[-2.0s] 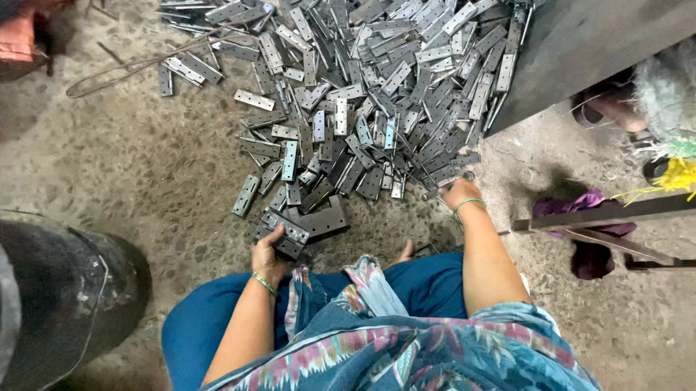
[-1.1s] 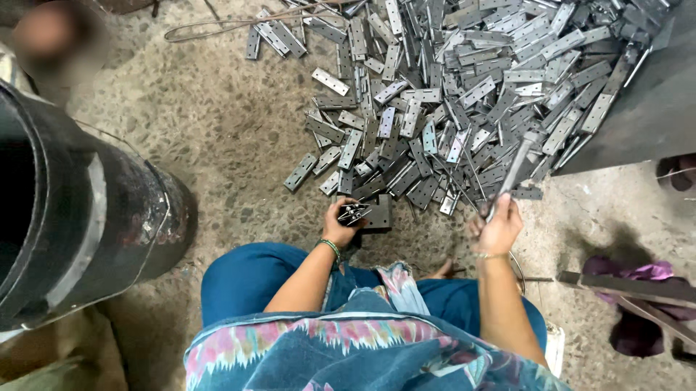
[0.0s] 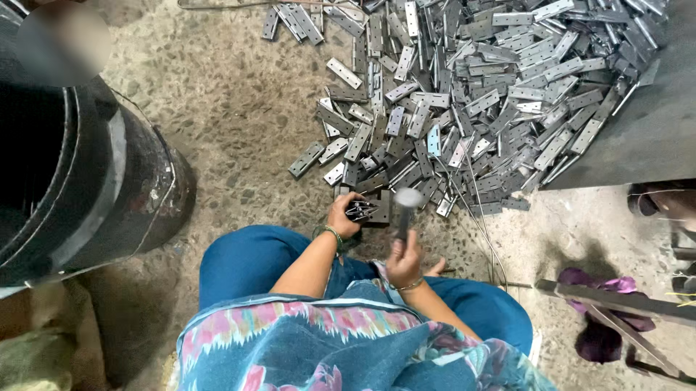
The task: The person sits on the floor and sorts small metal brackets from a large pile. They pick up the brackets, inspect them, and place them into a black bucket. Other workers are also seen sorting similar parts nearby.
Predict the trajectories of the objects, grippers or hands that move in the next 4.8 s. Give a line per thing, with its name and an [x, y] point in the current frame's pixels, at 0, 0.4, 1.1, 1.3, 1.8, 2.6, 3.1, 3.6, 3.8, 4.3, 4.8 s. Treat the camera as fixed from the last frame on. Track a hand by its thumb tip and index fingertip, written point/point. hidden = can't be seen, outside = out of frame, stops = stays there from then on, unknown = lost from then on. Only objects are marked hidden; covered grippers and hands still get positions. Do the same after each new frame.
stack of metal hinges: [360, 210] [361, 208] [362, 206] [359, 209] [359, 208] [342, 196] [149, 196] hidden hidden hidden hidden
large steel bolt hammer: [406, 217] [386, 206] [381, 204] [382, 198] [375, 202] [425, 205] [428, 220] [438, 225] [441, 226] [430, 212] [451, 226]
left hand: [364, 219]/[361, 200] [364, 220]/[362, 201] [362, 219]/[359, 198] [364, 219]/[360, 200] [363, 219]/[359, 200] [361, 201]/[343, 187] [202, 209]/[130, 186] unknown
right hand: [388, 236]/[393, 233] [386, 230]/[389, 232] [383, 233]/[388, 233] [386, 226]/[386, 228] [380, 227]/[383, 232] [432, 222]/[442, 207] [427, 214]/[438, 205] [435, 212]/[443, 206] [432, 216]/[440, 209] [418, 217]/[428, 207] [405, 176]/[416, 168]

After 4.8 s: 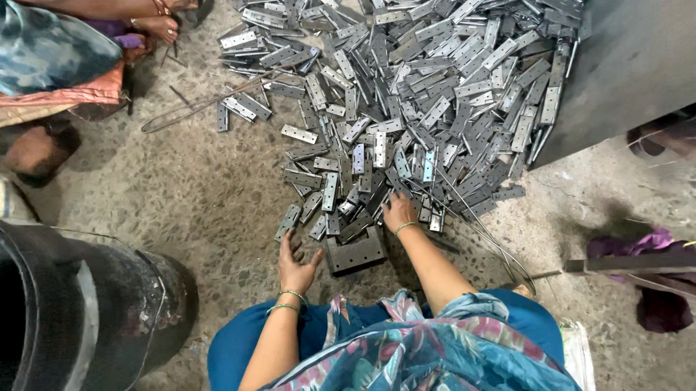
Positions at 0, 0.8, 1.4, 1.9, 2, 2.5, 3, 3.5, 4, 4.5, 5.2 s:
large steel bolt hammer: [437, 242] [437, 242] [437, 242] [437, 242] [437, 242] [437, 242] [437, 242] [437, 242] [437, 242] [418, 238] [390, 243]
metal hinge: hidden [367, 191] [369, 251] [358, 252] [352, 255] [335, 262] [334, 266] [339, 268] [358, 266] [331, 254] [344, 251]
left hand: [322, 253]/[291, 229] [325, 251]/[304, 231] [328, 256]/[317, 239] [341, 265]/[332, 246] [344, 267]/[333, 249] [340, 271]/[335, 262] [343, 275]/[324, 247] [347, 286]/[322, 249] [355, 292]/[351, 263] [342, 256]/[336, 249] [349, 259]/[345, 250]
right hand: [382, 206]/[389, 194] [369, 195]/[368, 196] [375, 249]/[370, 251] [366, 258]/[363, 256] [357, 262]/[354, 254] [351, 263]/[349, 258] [349, 273]/[345, 268] [351, 272]/[349, 272] [368, 280]/[363, 274] [434, 240]/[437, 233] [404, 265]/[400, 264]

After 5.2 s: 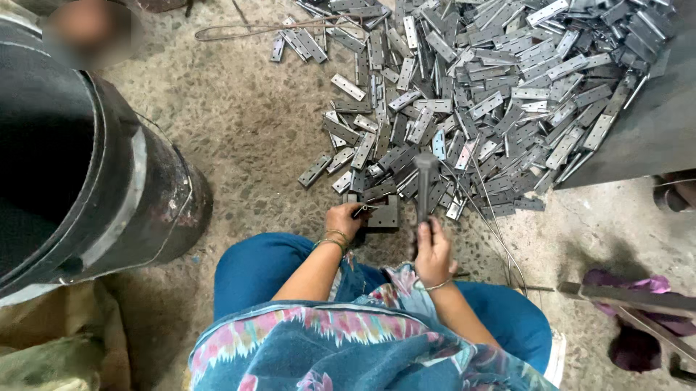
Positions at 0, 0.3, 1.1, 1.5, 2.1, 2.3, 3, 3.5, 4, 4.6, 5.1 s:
large steel bolt hammer: [424, 198] [367, 223] [425, 201] [466, 241] stops
metal hinge: [363, 207] [350, 202] [347, 198] [346, 204] [325, 194] [318, 198] hidden hidden hidden hidden hidden
metal hinge: hidden hidden hidden hidden hidden hidden [383, 201] [382, 198] [381, 206] [370, 191] [364, 200]
left hand: [366, 215]/[364, 207] [360, 216]/[359, 211] [356, 204]/[343, 200] [356, 205]/[345, 202] [339, 180]/[327, 182] [317, 171]/[315, 173] [3, 119]/outside [14, 141]/outside outside [374, 210]/[365, 188] [363, 212]/[358, 197]
right hand: [420, 230]/[415, 230] [376, 236]/[381, 243] [440, 217]/[449, 211] [419, 203]/[436, 201] [429, 183]/[437, 185] [438, 173]/[432, 180] [391, 190]/[382, 188] [381, 204]/[376, 201] [377, 209]/[372, 209] [383, 218]/[383, 200] [384, 212]/[382, 198]

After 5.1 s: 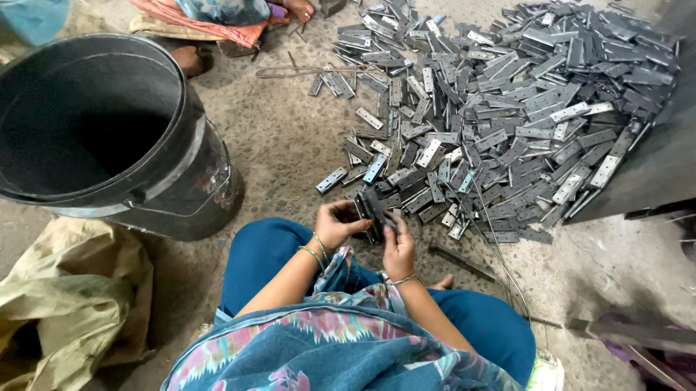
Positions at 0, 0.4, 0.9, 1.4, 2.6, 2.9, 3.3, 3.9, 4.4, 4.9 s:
metal hinge: [371, 213] [373, 227] [346, 212] [334, 205] [334, 219] [331, 223] [332, 222] [336, 213] stops
metal hinge: hidden hidden hidden hidden [401, 227] [385, 232] [380, 235] [371, 231] [403, 229] [401, 219]
left hand: [367, 222]/[365, 209] [363, 236]/[359, 230] [338, 210]/[340, 210] [334, 200]/[337, 196] [339, 209]/[341, 204] [340, 210]/[347, 209] [352, 225]/[340, 220] [360, 221]/[351, 214] [351, 214]/[349, 205] [351, 217]/[347, 212]
right hand: [387, 227]/[388, 214] [387, 236]/[379, 234] [396, 219]/[399, 218] [400, 221]/[398, 212] [395, 235]/[394, 234] [390, 233]/[387, 235] [387, 234]/[381, 232] [375, 240]/[373, 238] [401, 228]/[394, 229] [401, 226]/[399, 228]

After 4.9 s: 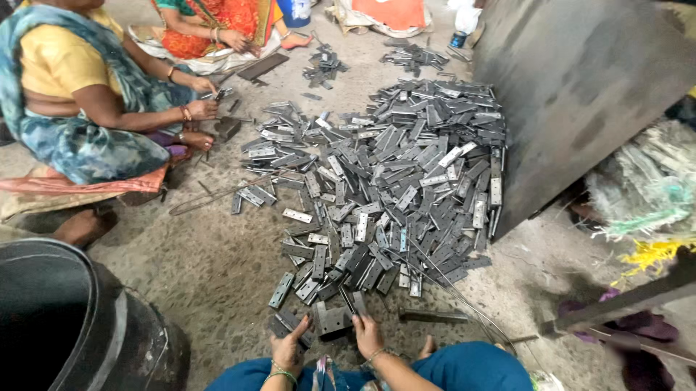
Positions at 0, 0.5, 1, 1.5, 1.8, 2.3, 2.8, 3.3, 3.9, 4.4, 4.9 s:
metal hinge: [289, 327] [304, 336] [293, 330] [302, 337] [298, 327] [299, 325] [301, 322] [303, 327] [304, 323] [298, 328] [293, 335]
metal hinge: [353, 303] [330, 343] [321, 338] [335, 340] [332, 335] [310, 318] [308, 315] hidden hidden hidden hidden
metal hinge: hidden hidden hidden hidden hidden hidden hidden hidden [365, 265] [350, 289] [356, 314]
left hand: [306, 324]/[300, 321] [331, 324]/[323, 319] [344, 320]/[336, 312] [321, 349]/[309, 335] [319, 340]/[314, 325] [305, 319]/[309, 316] [317, 320]/[316, 314] [312, 318]/[311, 314] [313, 317]/[314, 314] [304, 323]/[304, 319] [301, 323]/[301, 316]
right hand: [356, 310]/[355, 312] [333, 343]/[336, 331] [333, 341]/[334, 331] [349, 342]/[341, 347] [347, 334]/[339, 342] [328, 341]/[324, 325] [351, 281]/[337, 265] [354, 281]/[344, 273] [379, 254]/[377, 253] [352, 300]/[351, 299] [348, 312]/[347, 317]

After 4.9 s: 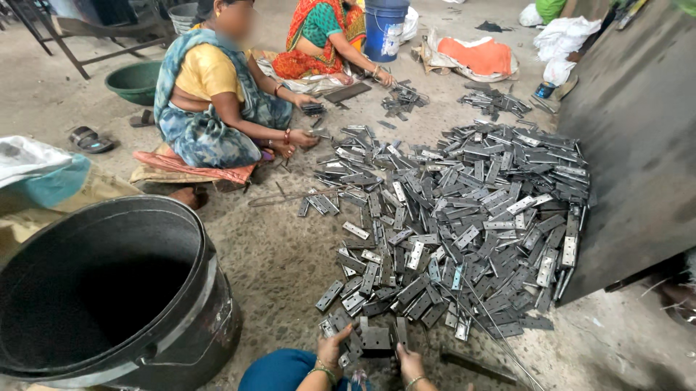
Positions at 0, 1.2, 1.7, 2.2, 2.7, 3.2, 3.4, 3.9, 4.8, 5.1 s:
metal hinge: [339, 336] [344, 327] [343, 329] [343, 327] [338, 323] [338, 322] [342, 321] [347, 326] [337, 332] [341, 338]
metal hinge: [400, 332] [368, 335] [370, 340] [377, 339] [353, 337] [347, 328] [351, 324] hidden hidden hidden
metal hinge: hidden hidden hidden hidden hidden hidden hidden [430, 288] [392, 315] [397, 331]
left hand: [349, 327]/[349, 320] [361, 338]/[351, 330] [363, 342]/[356, 331] [362, 339]/[356, 326] [349, 319]/[347, 315] [350, 315]/[349, 312] [348, 314]/[349, 310] [352, 316]/[353, 314] [341, 323]/[344, 321] [346, 330]/[347, 324]
right hand: [393, 328]/[391, 333] [376, 345]/[376, 341] [382, 342]/[381, 338] [390, 342]/[383, 343] [356, 357]/[354, 341] [399, 296]/[406, 280] [402, 298]/[410, 290] [411, 301]/[423, 299] [396, 328]/[396, 326] [394, 335]/[397, 338]

